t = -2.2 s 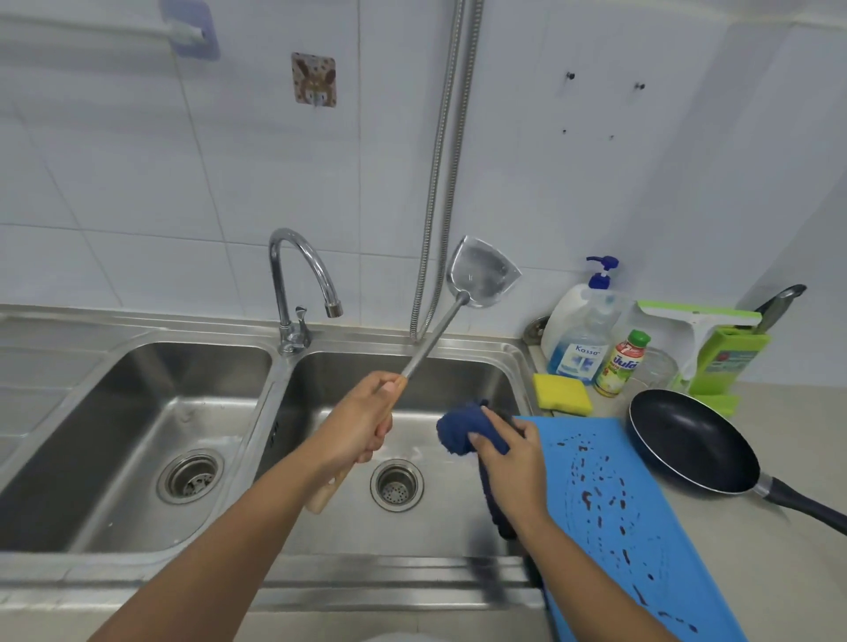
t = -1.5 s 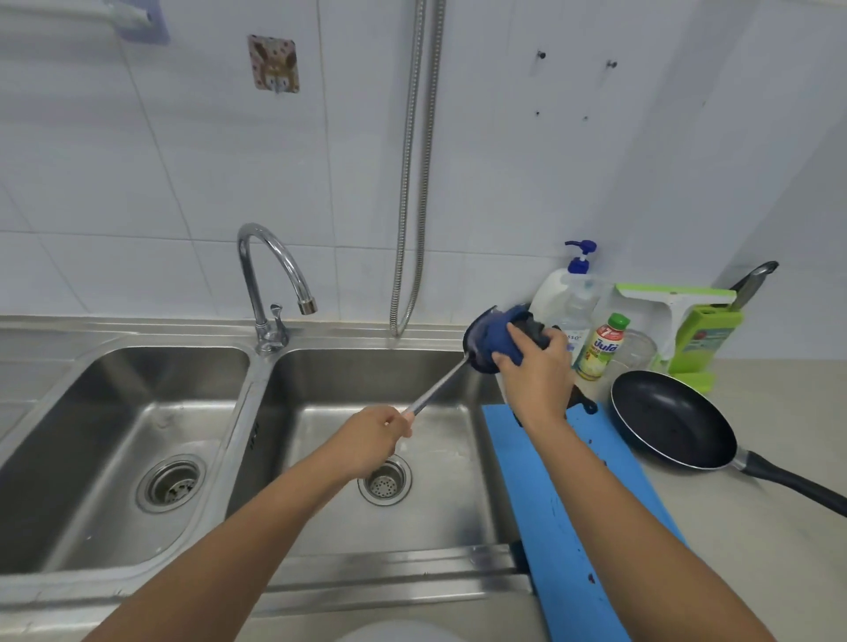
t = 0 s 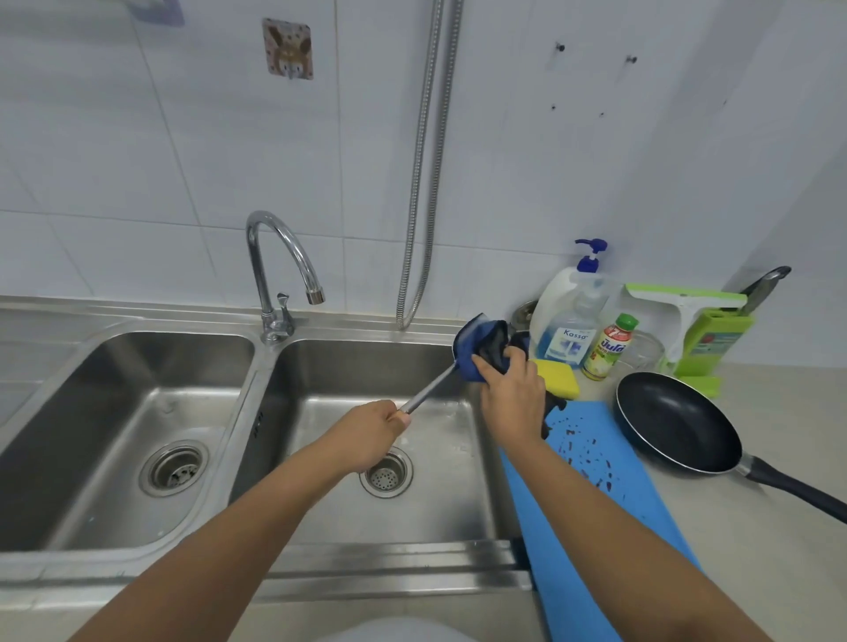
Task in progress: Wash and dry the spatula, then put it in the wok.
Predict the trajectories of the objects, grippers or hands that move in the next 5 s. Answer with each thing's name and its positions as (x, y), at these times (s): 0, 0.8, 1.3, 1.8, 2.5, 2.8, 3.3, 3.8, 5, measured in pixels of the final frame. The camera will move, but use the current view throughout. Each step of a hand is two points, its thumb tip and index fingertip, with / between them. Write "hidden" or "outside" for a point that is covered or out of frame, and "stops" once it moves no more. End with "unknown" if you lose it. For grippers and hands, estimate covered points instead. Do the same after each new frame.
metal spatula with wooden handle: (416, 401) (411, 412) (415, 423) (409, 421) (401, 417) (403, 418) (449, 438) (525, 480) outside
dark blue and black cloth: (490, 349) (486, 360) (488, 356) (472, 347) (489, 347) (476, 346) (546, 361) (751, 517) (701, 560)
left hand: (405, 409)/(395, 429) (400, 428)/(396, 446) (403, 431)/(388, 455) (398, 429)/(382, 454) (387, 427)/(383, 450) (392, 428)/(388, 450) (440, 446)/(442, 463) (508, 494)/(512, 513) outside
right hand: (490, 394)/(480, 364) (494, 406)/(481, 378) (483, 380)/(478, 359) (471, 374)/(465, 351) (486, 357)/(495, 337) (461, 369)/(464, 344) (536, 395)/(538, 365) (753, 516)/(762, 496) outside

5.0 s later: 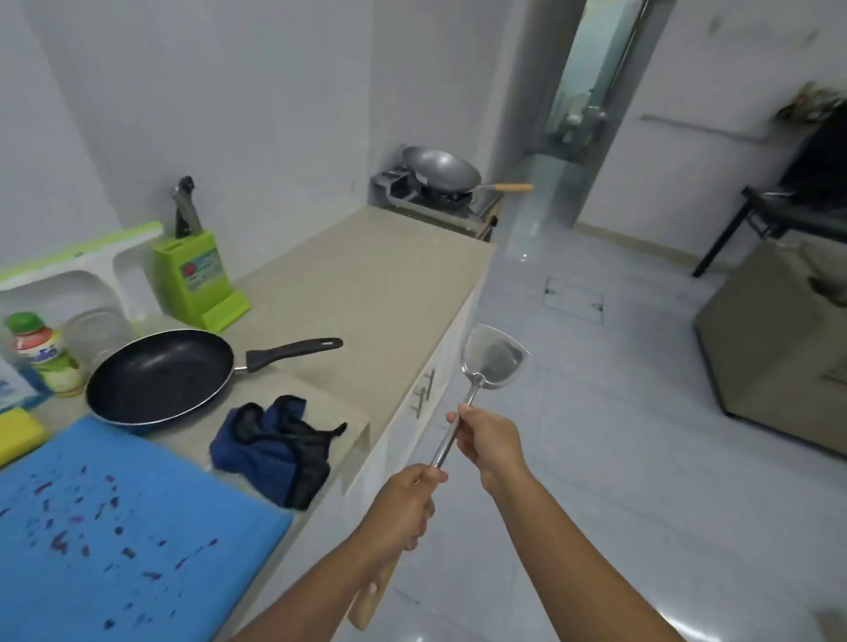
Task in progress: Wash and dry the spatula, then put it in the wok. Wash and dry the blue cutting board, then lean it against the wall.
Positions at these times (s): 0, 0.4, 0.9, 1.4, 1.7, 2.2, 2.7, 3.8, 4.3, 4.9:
metal spatula with wooden handle: (443, 450) (528, 352) (513, 249) (522, 196) (517, 174) (494, 162) (484, 165) (500, 171) (492, 165) hidden
left hand: (434, 469)/(447, 477) (519, 368)/(531, 373) (504, 258)/(510, 264) (515, 212)/(520, 217) (517, 194)/(520, 193) (495, 179)/(497, 182) (485, 179)/(488, 181) (468, 185)/(458, 189) (450, 227)/(433, 233) (440, 301)/(424, 316)
right hand: (464, 410)/(452, 417) (534, 330)/(528, 332) (517, 242)/(511, 242) (519, 197)/(517, 196) (510, 178)/(508, 178) (482, 165)/(479, 166) (463, 171)/(462, 172) (458, 174)/(451, 171) (444, 213)/(429, 211) (421, 272)/(396, 272)

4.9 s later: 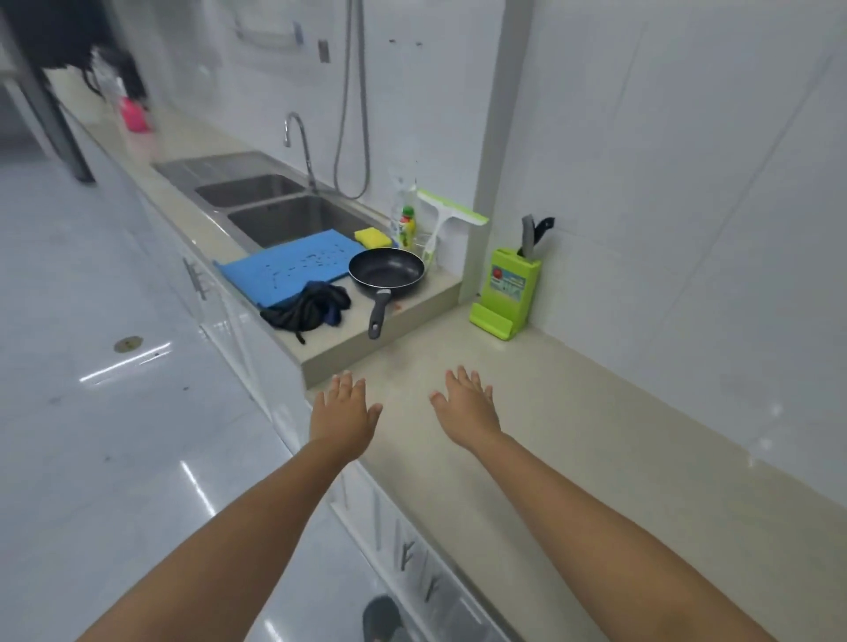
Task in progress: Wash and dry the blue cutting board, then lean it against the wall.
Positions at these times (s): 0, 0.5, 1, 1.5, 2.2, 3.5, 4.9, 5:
blue cutting board: (291, 265) (291, 265) (291, 265) (287, 264) (278, 253) (292, 215) stops
left hand: (377, 401)/(359, 377) (306, 304)/(293, 296) (244, 280)/(230, 272) (229, 270)/(218, 257) (217, 238)/(222, 232) (260, 195)/(264, 190) stops
right hand: (436, 391)/(450, 372) (360, 290)/(371, 274) (293, 266)/(311, 257) (320, 249)/(341, 245) (318, 250)/(345, 247) (315, 212)/(338, 214) (287, 181)/(303, 169) (284, 178)/(301, 165)

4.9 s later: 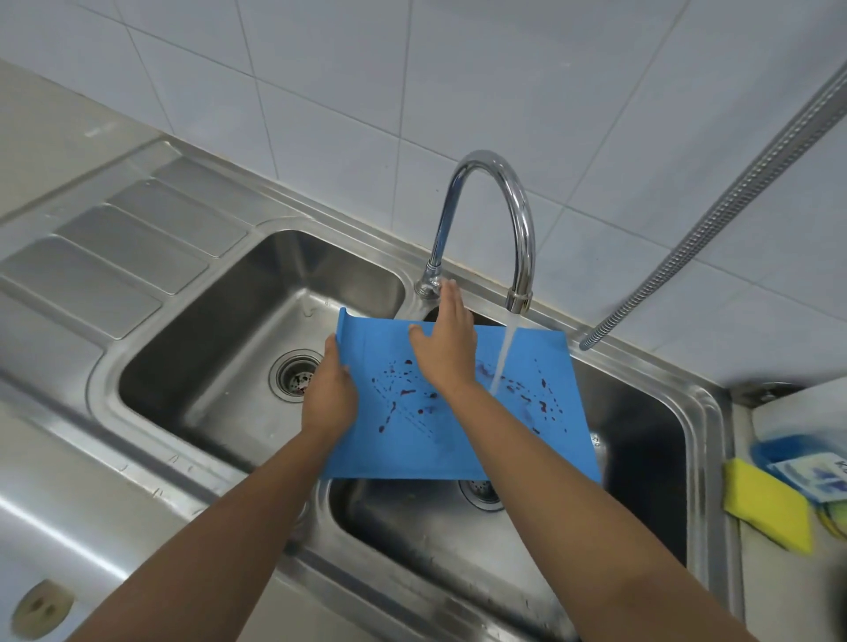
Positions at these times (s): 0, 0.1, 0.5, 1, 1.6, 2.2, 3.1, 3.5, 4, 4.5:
blue cutting board: (457, 401) (462, 401) (463, 402) (451, 402) (448, 407) (552, 464) (471, 451) (435, 417) (446, 401) (438, 402)
yellow sponge: (769, 504) (769, 504) (769, 504) (769, 504) (769, 504) (769, 504) (634, 444) (514, 411) (391, 427) (521, 379)
left hand: (342, 370)/(340, 336) (342, 370)/(340, 336) (343, 368)/(339, 335) (341, 369)/(336, 334) (340, 359)/(331, 339) (445, 390)/(437, 371) (368, 394)/(366, 374) (329, 364)/(330, 344) (327, 356)/(329, 342) (326, 354)/(325, 341)
right hand: (417, 325)/(449, 280) (413, 322)/(450, 274) (423, 341)/(437, 279) (440, 313)/(467, 260) (591, 445)/(631, 438) (745, 516)/(763, 509) (631, 468)/(647, 459) (511, 437)/(523, 433) (379, 459)/(381, 428) (506, 393)/(516, 375)

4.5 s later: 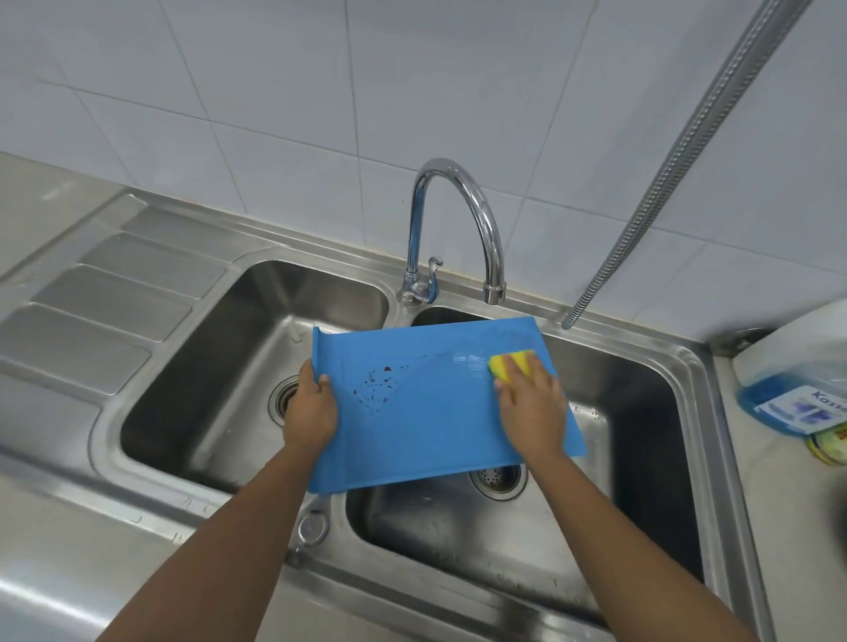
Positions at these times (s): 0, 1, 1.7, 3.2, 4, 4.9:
yellow sponge: (512, 367) (496, 390) (520, 389) (435, 358) (525, 346) (365, 385)
right hand: (500, 382)/(507, 363) (479, 412)/(486, 393) (492, 415)/(511, 399) (415, 375)/(427, 356) (504, 366)/(519, 341) (370, 411)/(354, 391)

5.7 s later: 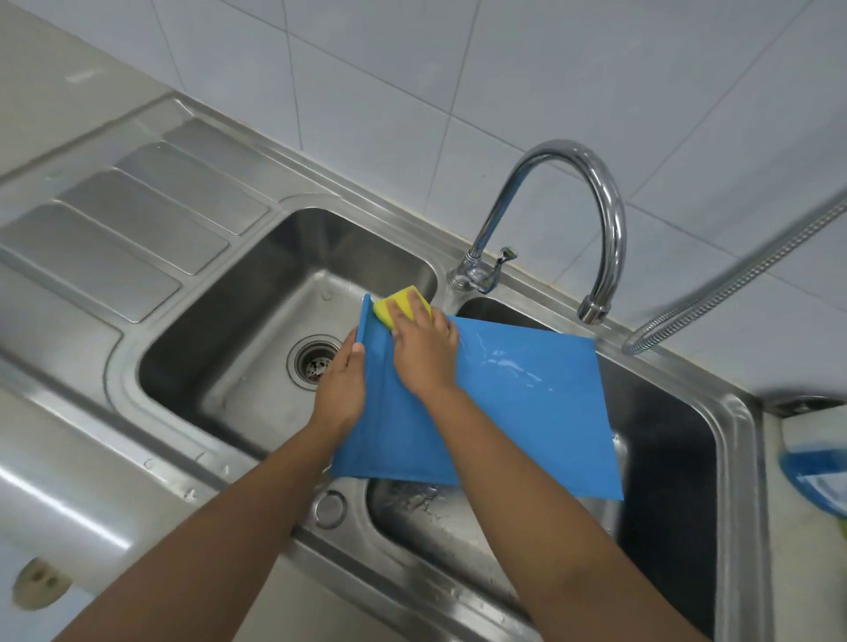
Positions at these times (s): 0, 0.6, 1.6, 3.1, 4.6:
yellow sponge: (402, 308) (460, 373) (595, 464) (401, 360) (559, 351)
left hand: (357, 342)/(370, 322) (361, 340)/(367, 323) (362, 341)/(365, 324) (356, 344)/(363, 325) (374, 354)/(367, 335)
right hand: (399, 332)/(391, 304) (437, 411)/(450, 368) (570, 491)/(581, 465) (399, 393)/(388, 363) (536, 369)/(556, 338)

